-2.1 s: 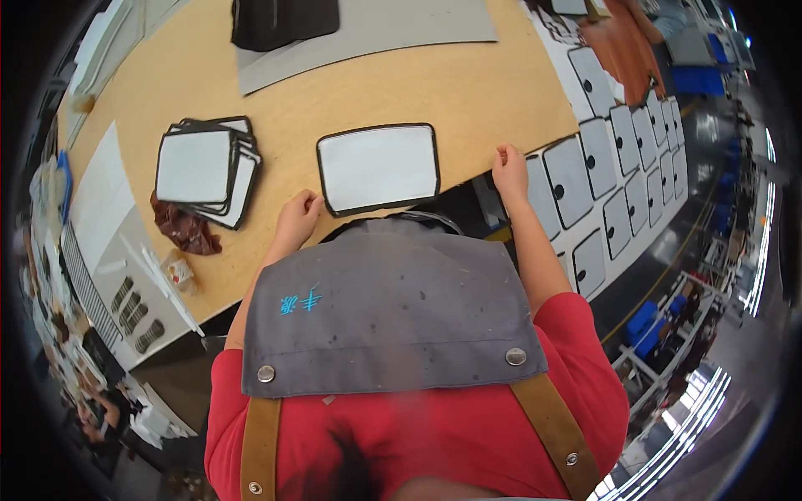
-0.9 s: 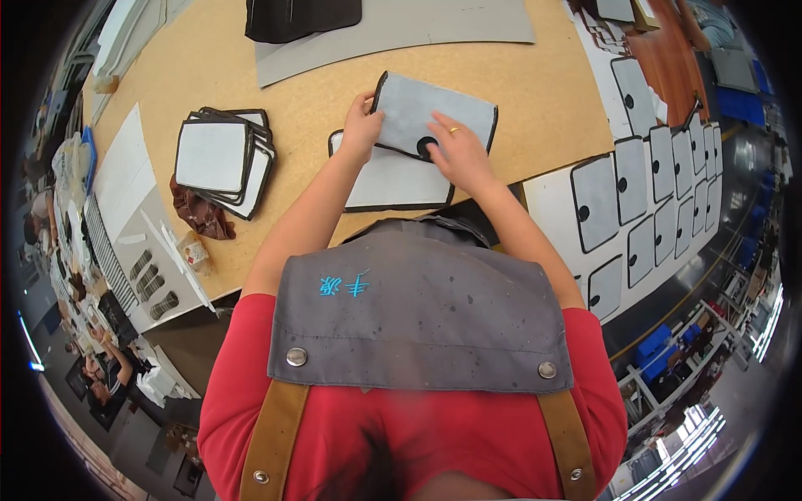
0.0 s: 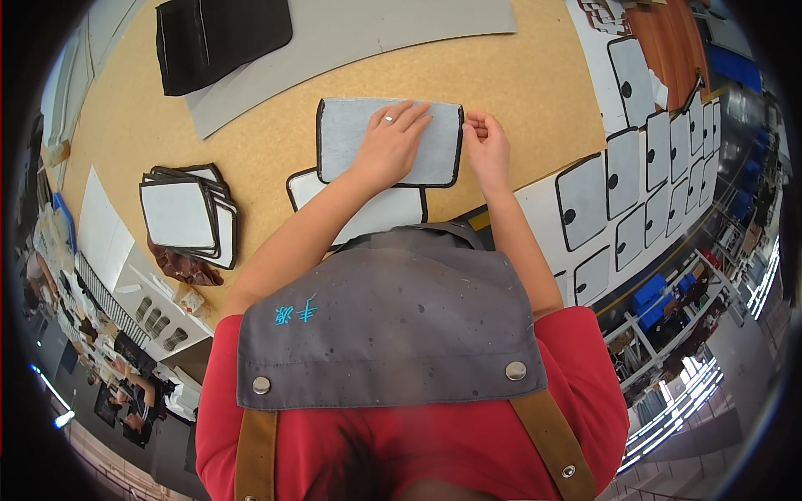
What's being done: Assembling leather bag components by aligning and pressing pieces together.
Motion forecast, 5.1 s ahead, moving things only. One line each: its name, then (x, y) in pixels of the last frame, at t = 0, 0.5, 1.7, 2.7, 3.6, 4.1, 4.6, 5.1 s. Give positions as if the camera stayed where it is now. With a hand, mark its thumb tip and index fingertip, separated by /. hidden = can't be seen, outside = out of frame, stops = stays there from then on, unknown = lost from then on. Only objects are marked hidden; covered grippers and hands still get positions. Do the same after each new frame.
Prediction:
black leather panel with gray backing and round black patch: (388, 143) (385, 144) (371, 154) (401, 156) (397, 160) (397, 156) (398, 148) (407, 134)
left hand: (412, 141)/(426, 117) (428, 127)/(432, 107) (433, 122)/(433, 120) (438, 128)/(429, 132) (441, 138)/(428, 142) (442, 136)/(431, 136) (444, 131)/(435, 127) (357, 137)/(355, 116)
right hand: (466, 125)/(468, 117) (450, 122)/(458, 118) (443, 117)/(446, 115) (467, 106)/(454, 112) (454, 123)/(452, 130) (448, 125)/(452, 133) (449, 122)/(452, 129) (486, 85)/(474, 94)

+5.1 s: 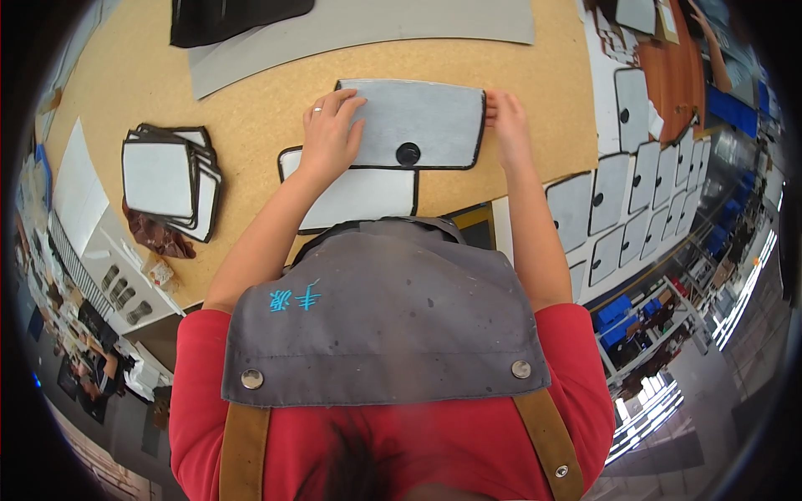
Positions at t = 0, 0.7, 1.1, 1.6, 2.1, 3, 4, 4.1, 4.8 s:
left hand: (358, 120)/(361, 98) (346, 98)/(339, 79) (351, 94)/(343, 84) (353, 96)/(340, 96) (354, 96)/(340, 99) (337, 105)/(333, 92) (338, 109)/(343, 89) (339, 109)/(345, 89) (341, 129)/(352, 99)
right hand: (495, 91)/(481, 97) (357, 89)/(361, 80) (359, 92)/(360, 90) (363, 95)/(361, 95) (363, 93)/(361, 92) (358, 88)/(360, 85) stops

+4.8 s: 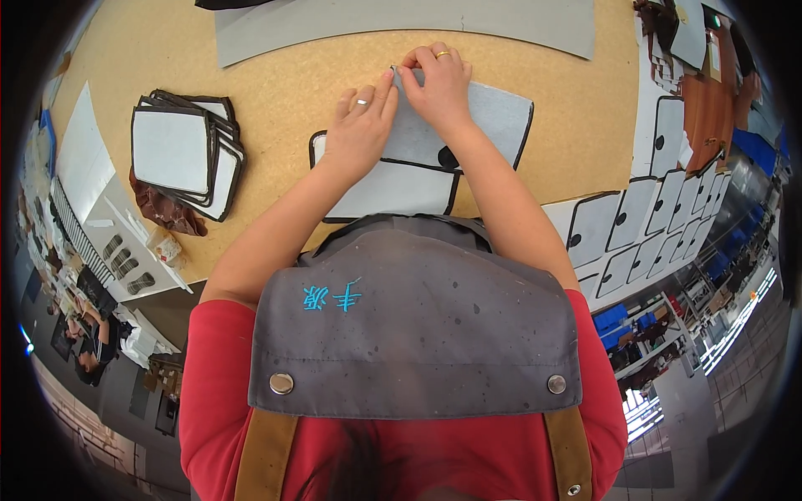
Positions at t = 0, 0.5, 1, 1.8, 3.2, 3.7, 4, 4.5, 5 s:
black leather panel with gray backing and round black patch: (456, 125) (449, 110) (468, 112) (385, 214) (401, 173) (404, 171) (401, 171) (400, 175) (395, 178)
left hand: (377, 115)/(393, 85) (347, 94)/(349, 67) (408, 108)/(393, 83) (340, 213)/(343, 194) (338, 174)/(331, 145) (341, 175)/(334, 145) (341, 179)/(334, 148) (355, 177)/(345, 138) (354, 172)/(350, 136)
right hand: (401, 70)/(408, 68) (451, 90)/(454, 81) (441, 130)/(443, 104) (432, 226)/(427, 196) (475, 164)/(472, 154) (474, 162)/(472, 152) (470, 163)/(467, 153) (462, 163)/(457, 156) (453, 166)/(449, 162)

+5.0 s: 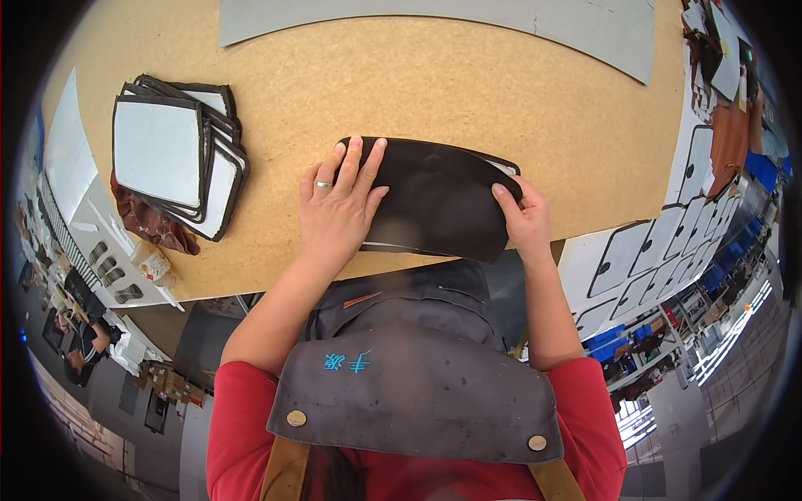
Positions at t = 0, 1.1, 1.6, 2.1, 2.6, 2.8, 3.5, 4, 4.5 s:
black leather panel with gray backing and round black patch: (429, 198) (422, 195) (418, 198) (409, 197) (410, 191) (409, 192) (407, 189) (403, 185) (418, 193)
left hand: (380, 188)/(379, 145) (391, 180)/(389, 135) (415, 197)/(424, 153) (427, 199)/(450, 166) (436, 198)/(457, 165) (443, 200)/(462, 163) (459, 199)/(487, 169) (466, 195)/(494, 171) (388, 192)/(398, 152)
right hand: (494, 186)/(488, 182) (488, 186)/(484, 175) (486, 183)/(482, 174) (492, 196)/(485, 185) (499, 177)/(496, 190) (497, 177)/(496, 192) (487, 202)/(483, 213) (484, 192)/(480, 206) (466, 197)/(464, 173)

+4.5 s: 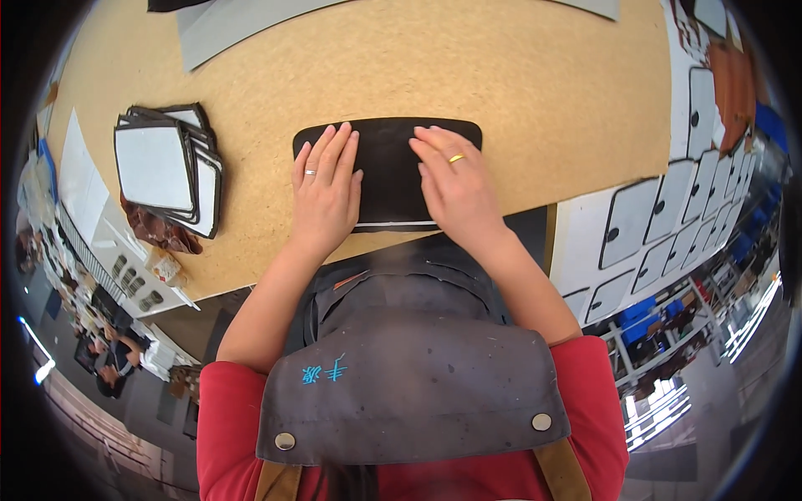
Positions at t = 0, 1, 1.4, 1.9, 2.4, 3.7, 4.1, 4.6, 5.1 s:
black leather panel with gray backing and round black patch: (388, 172) (391, 180) (393, 174) (396, 154) (397, 148) (393, 168) (291, 263) (349, 321) (367, 182)
black-edged leather panel with white backing: hidden hidden hidden hidden hidden (368, 220) (244, 359) (312, 434) (341, 174)
left hand: (355, 174)/(356, 134) (343, 179)/(337, 136) (361, 165)/(360, 125) (259, 168)/(254, 153) (328, 188)/(321, 173) (323, 185)/(317, 182) (249, 304)/(248, 316) (275, 345)/(272, 364) (410, 158)/(408, 145)
right hand: (430, 167)/(421, 143) (464, 163)/(446, 122) (452, 161)/(428, 120) (524, 142)/(516, 121) (411, 203)/(399, 185) (319, 128)/(306, 116) (340, 294)/(338, 309) (384, 335)/(390, 346) (439, 161)/(448, 140)

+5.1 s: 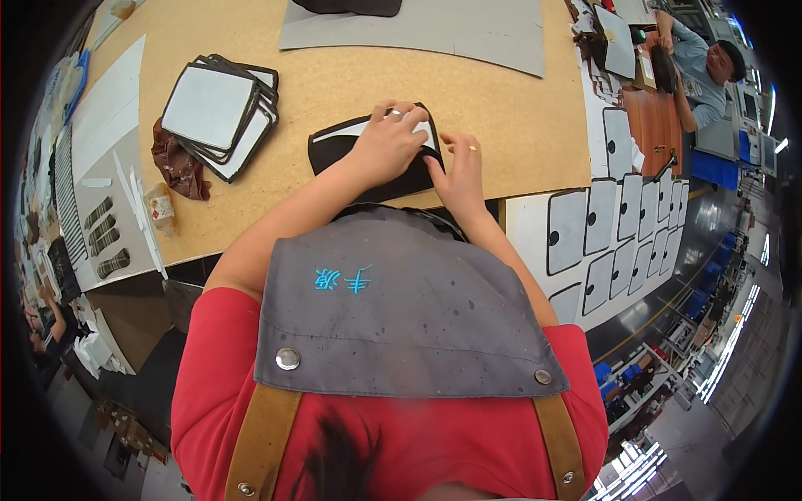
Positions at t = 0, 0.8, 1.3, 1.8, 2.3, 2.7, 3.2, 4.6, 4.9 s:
black leather panel with gray backing and round black patch: (376, 169) (395, 174) (404, 171) (419, 157) (421, 158) (414, 169) (411, 177) (375, 169) (370, 163)
black-edged leather panel with white backing: (373, 140) (382, 155) (402, 137) (400, 135) (403, 134) (416, 133) (407, 148) (367, 133) (367, 133)
left hand: (415, 147)/(416, 137) (339, 131)/(338, 131) (351, 120)/(354, 128) (383, 197)/(381, 172) (379, 197)/(374, 167) (381, 187)/(375, 159) (383, 183)/(374, 173) (325, 149)/(316, 133) (327, 141)/(318, 129)
right hand: (431, 156)/(439, 141) (382, 147)/(387, 140) (410, 150)/(414, 145) (401, 135)/(403, 129) (398, 130)/(403, 126) (403, 152)/(394, 145) (423, 168)/(417, 153) (402, 145)/(398, 137) (417, 146)/(410, 127)

